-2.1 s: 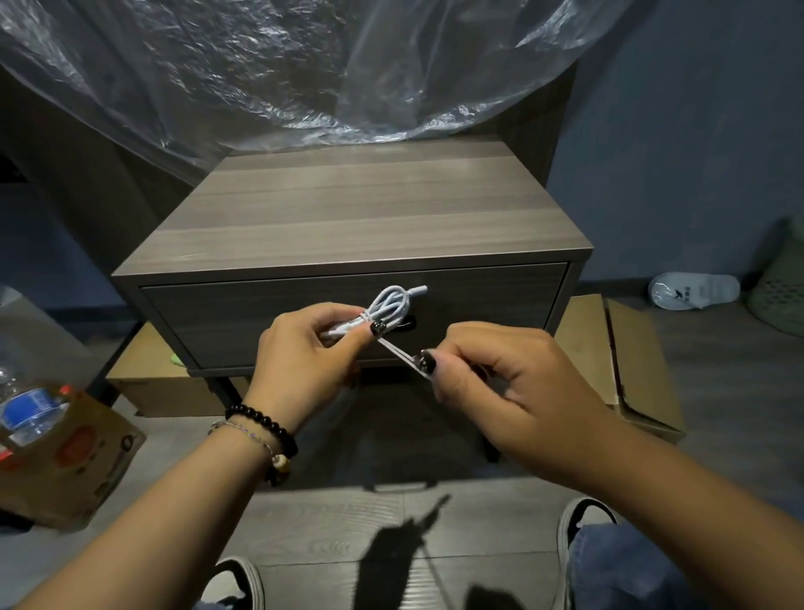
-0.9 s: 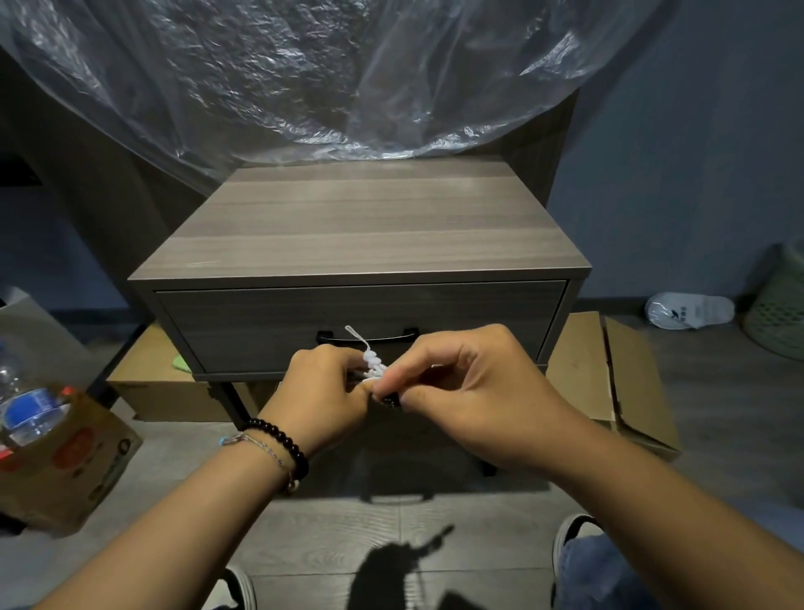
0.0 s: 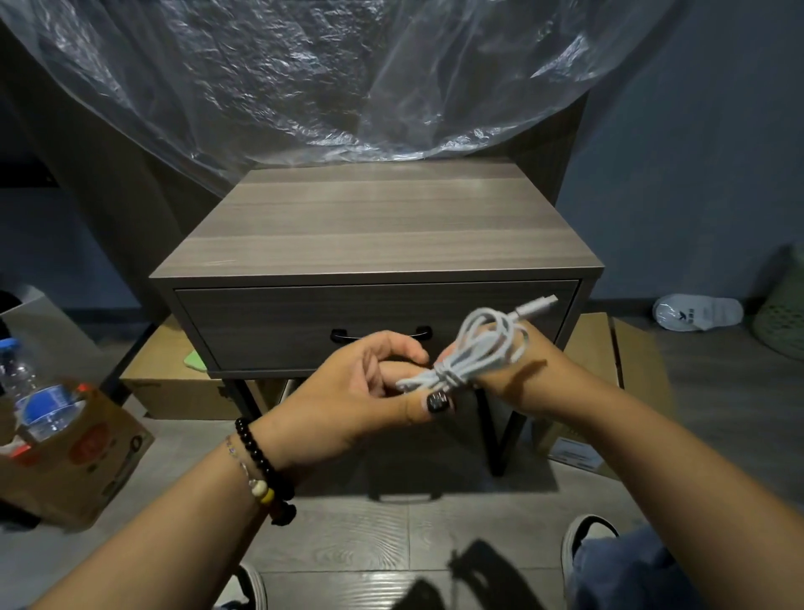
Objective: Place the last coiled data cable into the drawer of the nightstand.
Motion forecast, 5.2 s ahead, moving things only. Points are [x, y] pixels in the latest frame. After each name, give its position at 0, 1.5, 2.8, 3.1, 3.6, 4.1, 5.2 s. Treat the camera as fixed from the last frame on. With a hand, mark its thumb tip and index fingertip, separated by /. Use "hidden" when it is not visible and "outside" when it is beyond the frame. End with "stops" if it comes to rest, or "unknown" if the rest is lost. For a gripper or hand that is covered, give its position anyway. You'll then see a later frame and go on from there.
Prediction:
white coiled data cable: [467, 356] [487, 408] [433, 352] [431, 375] [478, 387] [446, 319] [482, 291]
left hand: [442, 416]/[437, 364] [465, 421]/[472, 390] [421, 374]/[433, 348] [421, 390]/[433, 369] [442, 387]/[454, 369] [415, 337]/[431, 318] [402, 355]/[368, 280]
right hand: [448, 368]/[434, 372] [469, 339]/[466, 340] [441, 363]/[435, 385] [448, 365]/[452, 385] [470, 363]/[472, 381] [463, 335]/[446, 330] [479, 289]/[474, 293]

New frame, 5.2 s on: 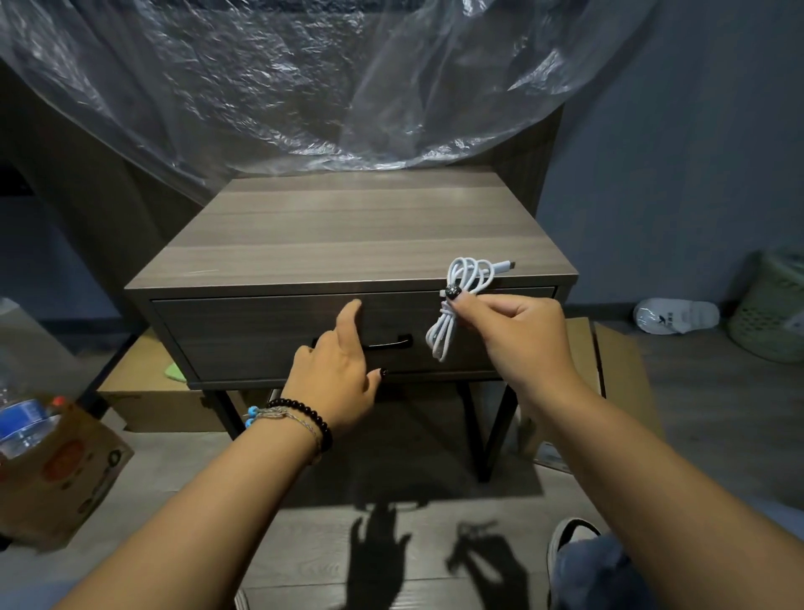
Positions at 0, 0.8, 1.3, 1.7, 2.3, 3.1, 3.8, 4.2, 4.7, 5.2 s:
white coiled data cable: [457, 299] [434, 334] [373, 317] [318, 367] [305, 404] [308, 397] hidden hidden hidden hidden
wooden nightstand drawer with black handle: [359, 335] [357, 398] [328, 467] [337, 475] [327, 481] [346, 447] [357, 376] [360, 345] [362, 330] [360, 330]
left hand: [383, 363]/[348, 289] [363, 369]/[334, 350] [321, 431]/[317, 384] [241, 413]/[224, 353] [251, 405]/[257, 394] [264, 370]/[268, 378] [323, 348]/[303, 266] [325, 319]/[307, 263] [329, 305]/[302, 277] [333, 290]/[309, 266]
right hand: [455, 297]/[450, 301] [435, 329]/[428, 330] [377, 308]/[372, 314] [311, 366]/[335, 372] [314, 390]/[332, 395] [357, 374]/[367, 382] [409, 346]/[429, 267] [409, 312]/[426, 254] [415, 306]/[431, 264] [421, 298]/[425, 249]

